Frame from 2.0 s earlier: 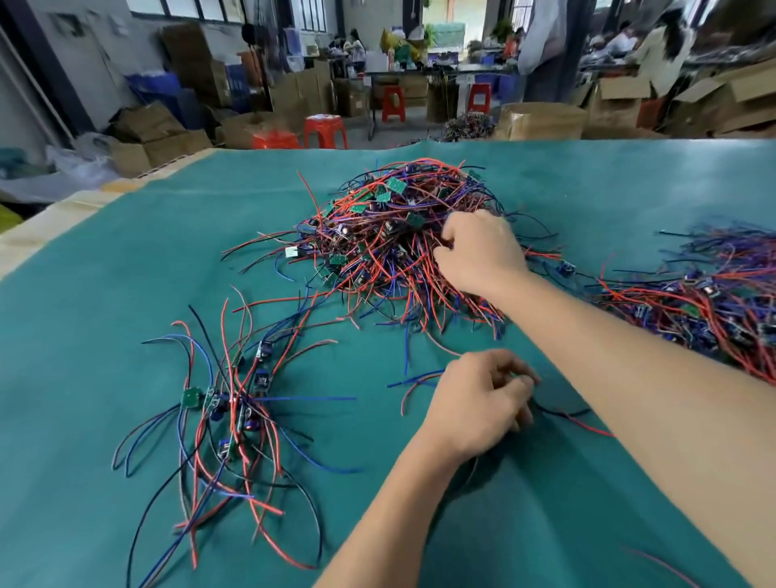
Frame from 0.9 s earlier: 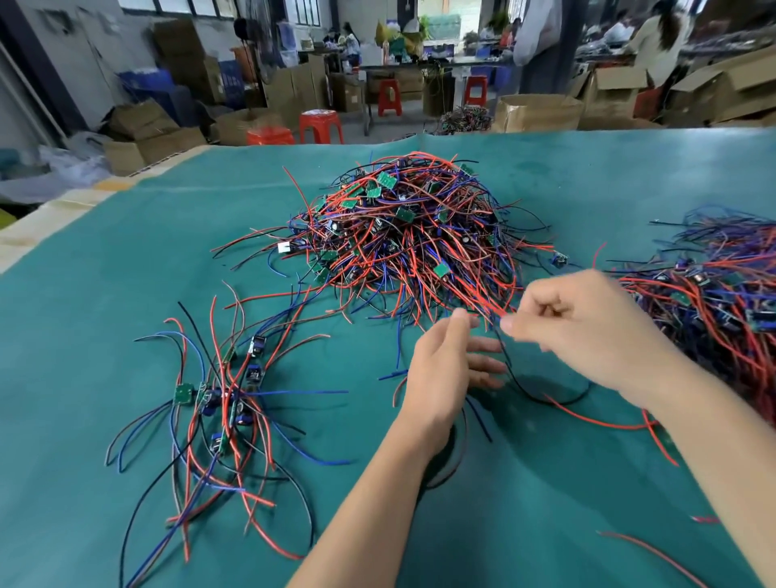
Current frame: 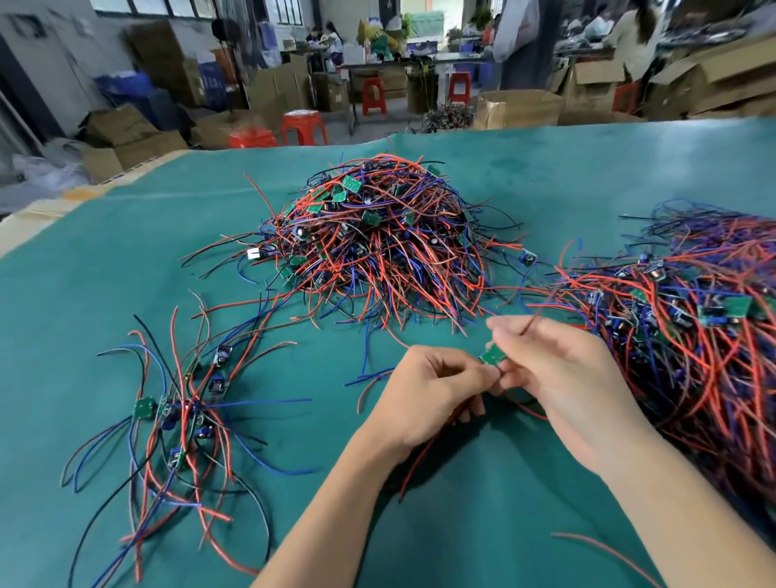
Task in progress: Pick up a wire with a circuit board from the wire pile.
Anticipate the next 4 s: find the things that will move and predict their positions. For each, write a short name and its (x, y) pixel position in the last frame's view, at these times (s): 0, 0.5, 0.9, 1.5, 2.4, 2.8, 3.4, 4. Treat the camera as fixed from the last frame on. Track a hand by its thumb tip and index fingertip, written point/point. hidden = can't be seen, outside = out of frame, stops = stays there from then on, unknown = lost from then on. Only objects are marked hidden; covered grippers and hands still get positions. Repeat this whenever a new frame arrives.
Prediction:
small circuit board with red, blue and black wires: (492, 355) (481, 355) (485, 359) (479, 362) (584, 298) (590, 261) (194, 425) (194, 425)
left hand: (495, 374)/(498, 397) (478, 338)/(488, 376) (496, 371)/(477, 378) (493, 368)/(472, 378) (488, 368)/(497, 392) (482, 370)/(487, 372) (461, 358)/(472, 358) (430, 332)/(438, 334)
right hand: (497, 331)/(486, 333) (490, 348)/(471, 342) (484, 347)/(481, 360) (694, 290)/(683, 277) (570, 288)/(566, 294) (580, 261)/(563, 248) (396, 291)/(398, 272) (476, 294)/(475, 305)

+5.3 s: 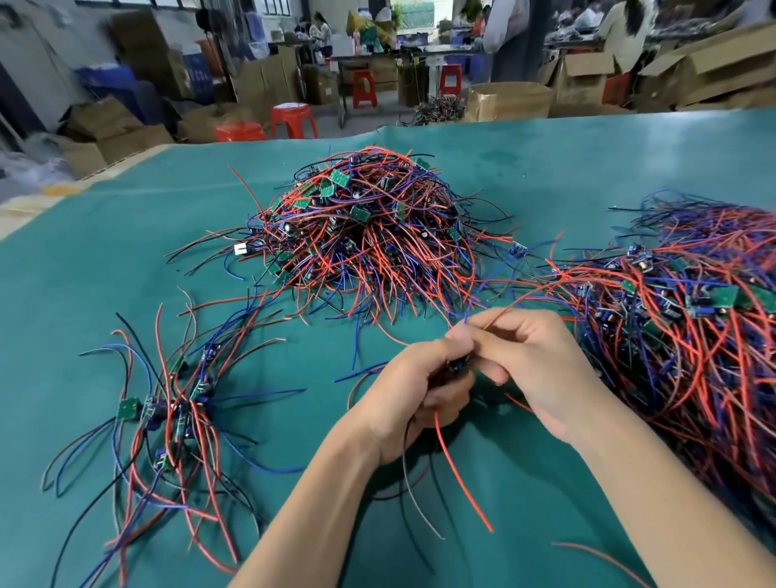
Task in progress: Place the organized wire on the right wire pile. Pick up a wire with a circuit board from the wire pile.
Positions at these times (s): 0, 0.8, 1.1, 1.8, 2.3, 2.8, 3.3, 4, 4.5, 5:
small circuit board with red, blue and black wires: (456, 365) (437, 359) (451, 347) (605, 266) (366, 361) (232, 414) stops
small circuit board with red, blue and black wires: hidden hidden hidden hidden hidden hidden (423, 260) (447, 389) (443, 373) (467, 346)
left hand: (472, 339)/(502, 382) (456, 344)/(482, 360) (462, 360)/(490, 352) (488, 366)/(510, 401) unknown
right hand: (452, 329)/(452, 344) (631, 256)/(624, 270) (449, 335)/(445, 343) (630, 241)/(635, 238) unknown

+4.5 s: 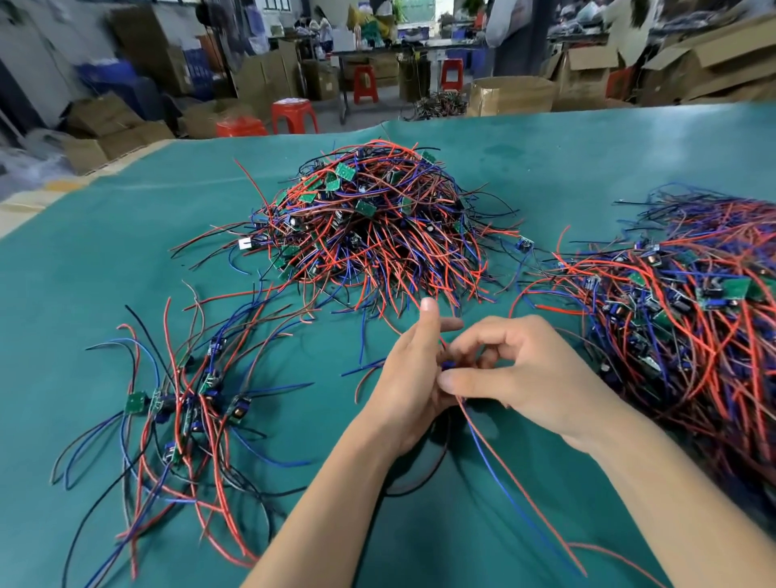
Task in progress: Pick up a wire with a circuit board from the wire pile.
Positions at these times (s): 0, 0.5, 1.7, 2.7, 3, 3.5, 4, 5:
small circuit board with red, blue and black wires: (449, 367) (473, 341) (473, 341) (485, 323) (570, 267) (417, 141) (204, 369) (204, 369)
left hand: (438, 300)/(476, 331) (469, 331)/(487, 341) (464, 327)/(489, 340) (479, 351)/(489, 346) (493, 367)/(503, 371) (482, 366)/(495, 373) (482, 364)/(495, 369) (429, 300)/(463, 319)
right hand: (433, 386)/(441, 371) (476, 333)/(481, 329) (688, 228)/(666, 244) (473, 333)/(478, 320) (559, 266)/(570, 255) (378, 116)/(394, 132) (416, 219)/(427, 210) (480, 333)/(478, 347)

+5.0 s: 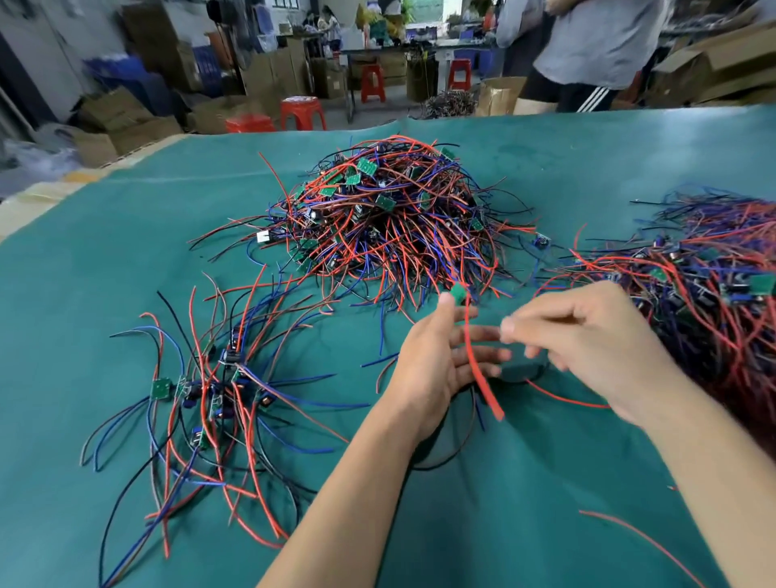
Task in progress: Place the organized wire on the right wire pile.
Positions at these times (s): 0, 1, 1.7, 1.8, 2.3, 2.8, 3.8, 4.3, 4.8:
small circuit board with red, blue and black wires: (458, 295) (516, 336) (516, 338) (517, 337) (530, 344) (527, 345) (690, 208) (266, 348) (266, 348)
left hand: (452, 294)/(484, 313) (521, 352)/(510, 335) (526, 364)/(513, 359) (525, 363)/(512, 359) (523, 361)/(520, 367) (519, 363)/(513, 363) (525, 373)/(536, 382) (505, 379)/(529, 392) (516, 362)/(534, 366)
right hand: (505, 325)/(503, 340) (519, 312)/(510, 319) (517, 318)/(507, 323) (518, 319)/(511, 330) (538, 311)/(540, 315) (771, 248)/(741, 257) (677, 198)/(687, 200) (330, 243)/(362, 236) (468, 255)/(480, 263)

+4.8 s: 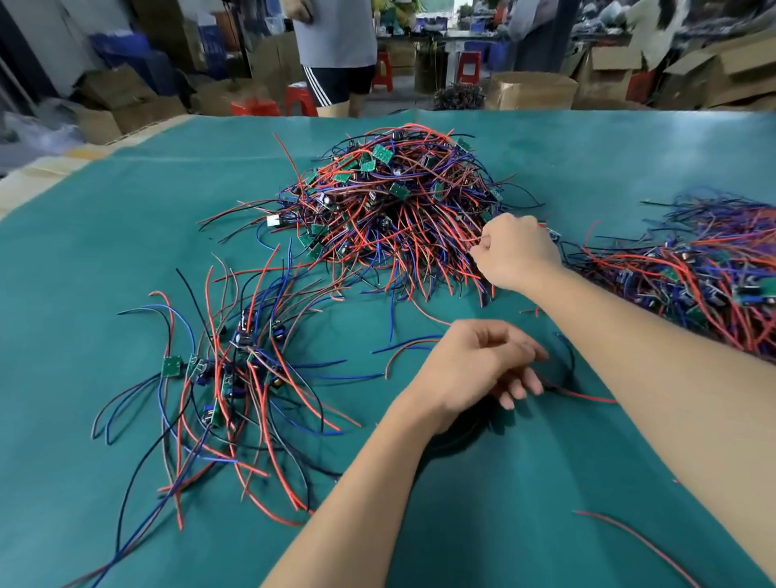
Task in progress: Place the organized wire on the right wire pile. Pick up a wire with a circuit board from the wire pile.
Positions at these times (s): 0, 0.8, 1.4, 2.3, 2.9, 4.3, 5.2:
small circuit board with red, blue and black wires: hidden (522, 336) (508, 309) (514, 315) (510, 320) (513, 305) (514, 239)
left hand: (525, 354)/(544, 359) (518, 333)/(524, 339) (502, 324)/(503, 314) (516, 313)/(520, 327) (509, 325)/(509, 331) (503, 319)/(513, 334) (513, 365)/(530, 366)
right hand: (478, 247)/(490, 256) (501, 419)/(519, 428) (498, 312)/(494, 325) (517, 319)/(522, 303) (511, 300)/(502, 315) (502, 308)/(503, 299) (520, 220)/(509, 238)

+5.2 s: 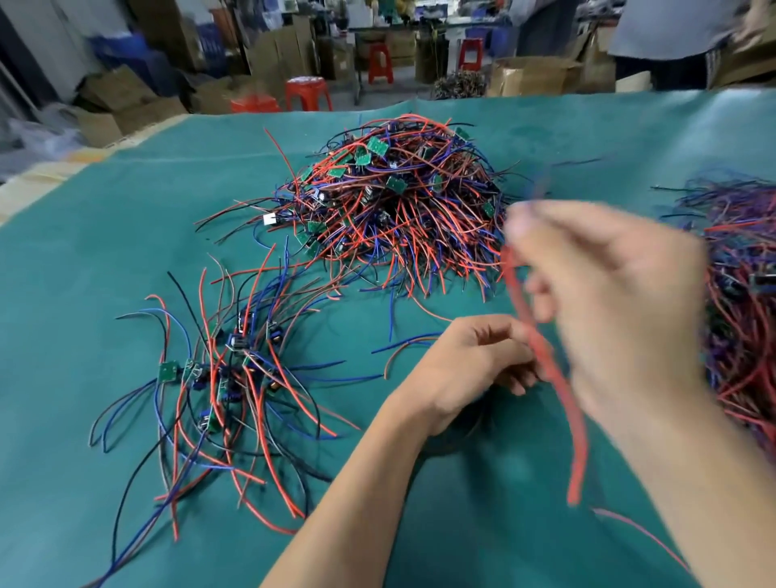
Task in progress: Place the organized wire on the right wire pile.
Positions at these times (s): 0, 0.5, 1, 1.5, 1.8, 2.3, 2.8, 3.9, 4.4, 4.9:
small circuit board with red, blue and black wires: (514, 230) (233, 379) stops
small circuit board with red, blue and black wires: hidden hidden hidden (448, 239) (481, 290) (508, 292) (534, 326) (535, 327) (533, 337) (509, 330)
left hand: (517, 362)/(535, 363) (517, 350)/(523, 351) (523, 356)/(548, 351) (513, 337)/(535, 337) (465, 282)/(501, 305) (510, 309)/(519, 325) (528, 334)/(535, 331) (535, 324)/(541, 353) (539, 330)/(553, 357) (526, 357)/(548, 341)
right hand: (519, 210)/(508, 230) (425, 207)/(441, 175) (481, 226)/(492, 220) (507, 250)/(512, 282) (522, 363)/(539, 390) (512, 326)/(515, 355) (545, 328)/(531, 319) (526, 311)/(530, 325) (632, 256)/(631, 268) (504, 326)/(498, 313)

